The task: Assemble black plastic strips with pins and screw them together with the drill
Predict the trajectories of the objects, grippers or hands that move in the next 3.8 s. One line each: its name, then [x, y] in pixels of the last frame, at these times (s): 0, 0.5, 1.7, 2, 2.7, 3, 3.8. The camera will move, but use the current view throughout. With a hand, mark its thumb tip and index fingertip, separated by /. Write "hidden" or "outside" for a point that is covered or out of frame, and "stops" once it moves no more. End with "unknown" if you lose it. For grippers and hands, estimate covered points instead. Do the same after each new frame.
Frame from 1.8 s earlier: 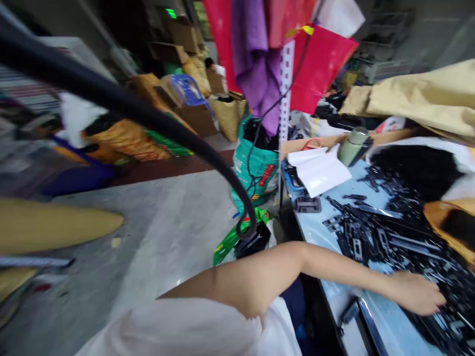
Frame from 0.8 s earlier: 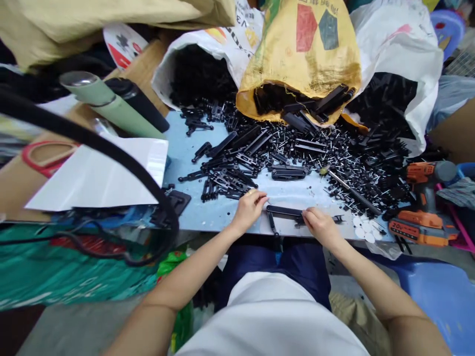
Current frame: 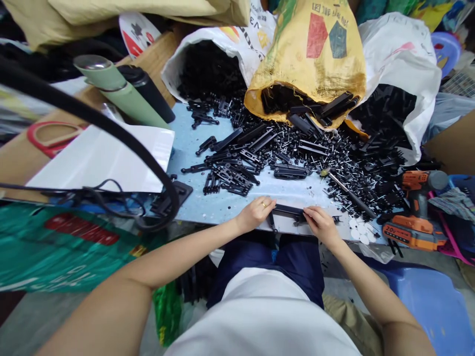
black hinged plastic strip assembly: [287, 213] [298, 214] [313, 287] [299, 207] [285, 181] stops
wide black plastic strip: hidden hidden hidden hidden [305, 175] [308, 211] [306, 207]
short black plastic link: hidden hidden hidden hidden hidden [271, 202] [296, 199]
left hand: [273, 205]/[277, 204] [293, 225]/[293, 206] [285, 268]/[302, 265] [302, 226]/[304, 203] [242, 156]/[249, 154] [274, 202]/[270, 198] [293, 203]/[299, 191]
right hand: [306, 215]/[300, 211] [302, 223]/[300, 209] [325, 258]/[296, 247] [304, 176]/[303, 169] [303, 175]/[305, 164] [309, 216]/[310, 204] [304, 204]/[299, 185]

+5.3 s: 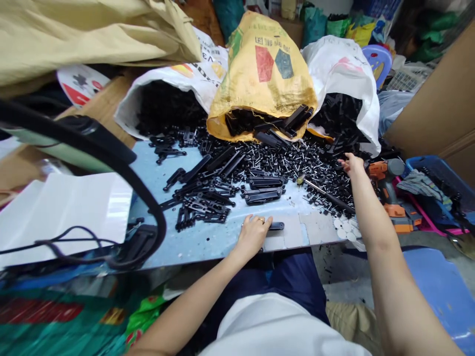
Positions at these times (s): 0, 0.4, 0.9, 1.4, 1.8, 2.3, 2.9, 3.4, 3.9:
wide black plastic strip: [270, 226] [269, 225] [268, 223] [267, 221] [268, 225] [261, 228] [262, 228] [257, 220] [255, 226]
forked black plastic strip: hidden [289, 220] [277, 216] [292, 208] [285, 238] [284, 238] [285, 235] [286, 230] [287, 226]
left hand: [264, 227]/[273, 219] [277, 220]/[280, 200] [269, 219]/[274, 214] [264, 224]/[268, 218] [275, 231]/[276, 220] [282, 248]/[275, 225] [281, 243]/[275, 222] [306, 215]/[302, 197] [294, 236]/[289, 210]

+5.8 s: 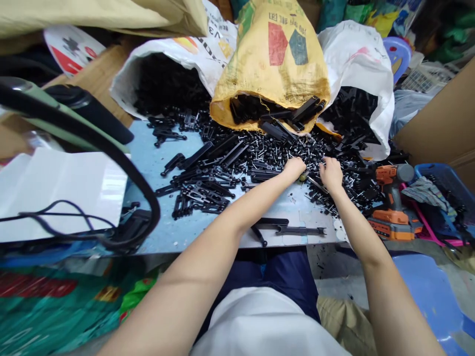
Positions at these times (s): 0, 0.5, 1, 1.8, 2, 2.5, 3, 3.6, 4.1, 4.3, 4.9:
wide black plastic strip: [272, 222] [272, 222] [268, 221] [277, 223] [277, 222] [276, 220] [287, 303] [260, 201] stops
forked black plastic strip: [301, 231] [301, 231] [301, 231] [291, 229] [292, 227] [291, 226] [306, 300] hidden hidden hidden hidden
wide black plastic strip: hidden hidden hidden hidden hidden hidden hidden [268, 125] [282, 217] [280, 224] [280, 224]
short black plastic link: hidden hidden hidden hidden hidden [169, 163] [169, 163] [169, 163] [164, 150] [227, 182] [261, 217]
left hand: [299, 167]/[300, 169] [260, 192]/[262, 186] [243, 217]/[248, 209] [284, 236]/[279, 217] [285, 234]/[278, 219] [278, 227]/[270, 218] [264, 311]/[292, 265] [246, 180]/[243, 168] [181, 147]/[177, 155] [228, 184]/[224, 188] [264, 220]/[269, 209]
right hand: [318, 166]/[319, 163] [314, 170]/[314, 171] [287, 217]/[288, 220] [289, 232]/[284, 219] [290, 233]/[283, 220] [291, 229]/[303, 220] [280, 237]/[260, 226] [272, 135]/[273, 129] [287, 221]/[284, 209] [279, 229]/[277, 216] [275, 218]/[269, 199]

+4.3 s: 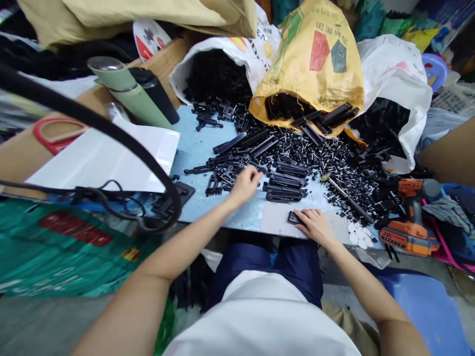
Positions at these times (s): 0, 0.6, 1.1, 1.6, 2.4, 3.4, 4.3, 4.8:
wide black plastic strip: [299, 219] [304, 216] [297, 208] [288, 227] [277, 217] [279, 218] [302, 220] [297, 219]
short black plastic link: [259, 172] [288, 207] hidden hidden [270, 225] [270, 225] [270, 225] [286, 225]
forked black plastic strip: hidden hidden hidden [382, 156] [330, 194] [301, 227] [321, 237] [321, 237]
left hand: [259, 174]/[255, 176] [289, 211]/[294, 201] [287, 208]/[292, 198] [286, 227]/[300, 226] [310, 212]/[312, 211] [296, 232]/[292, 220] [304, 202]/[302, 202] [281, 207]/[282, 205]
right hand: [298, 223]/[296, 211] [300, 210]/[293, 193] [291, 216]/[289, 197] [370, 156]/[371, 156] [319, 195]/[320, 189] [303, 230]/[305, 225] [343, 186]/[339, 183] [328, 217]/[323, 216]

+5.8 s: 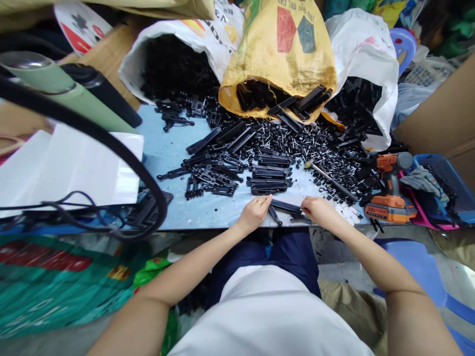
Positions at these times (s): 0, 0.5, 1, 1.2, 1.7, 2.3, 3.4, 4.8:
wide black plastic strip: [286, 207] [285, 206] [295, 219] [294, 217] [292, 213] [290, 208] [293, 288] [267, 198]
short black plastic link: [274, 216] [279, 222] [286, 231] hidden hidden hidden hidden hidden
forked black plastic strip: [306, 220] [300, 220] [305, 230] [305, 230] [300, 230] [294, 230] [313, 290] hidden
left hand: [266, 204]/[275, 196] [286, 217]/[292, 211] [372, 314]/[373, 313] outside outside [288, 216]/[291, 209] [274, 259]/[285, 266] [237, 185]/[233, 180]
right hand: [304, 207]/[302, 212] [304, 223]/[302, 213] [334, 280]/[334, 275] outside outside [298, 219]/[300, 207] [317, 284]/[298, 268] [294, 210]/[296, 205]

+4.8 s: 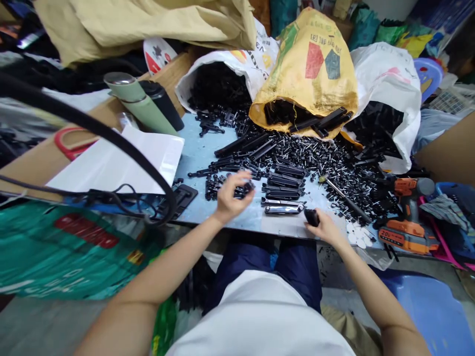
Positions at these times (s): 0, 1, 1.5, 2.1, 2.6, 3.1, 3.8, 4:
wide black plastic strip: [312, 218] [296, 215] [291, 227] [282, 218] [278, 222] [275, 223] [286, 222] [286, 222]
short black plastic link: [243, 189] [287, 212] hidden hidden hidden hidden [270, 231] [270, 231]
forked black plastic strip: hidden hidden hidden [362, 162] [306, 236] [301, 236] [308, 234] [317, 233]
left hand: [255, 191]/[252, 186] [285, 215]/[291, 203] [279, 229]/[285, 216] [276, 219]/[286, 215] [295, 231]/[295, 217] [296, 242]/[292, 223] [315, 168]/[320, 165] [315, 162]/[316, 163]
right hand: [304, 223]/[306, 218] [292, 220]/[288, 201] [334, 179]/[334, 171] [358, 155]/[357, 158] [307, 243]/[312, 238] [304, 241]/[310, 236] [311, 235]/[314, 230] [330, 198]/[328, 196]

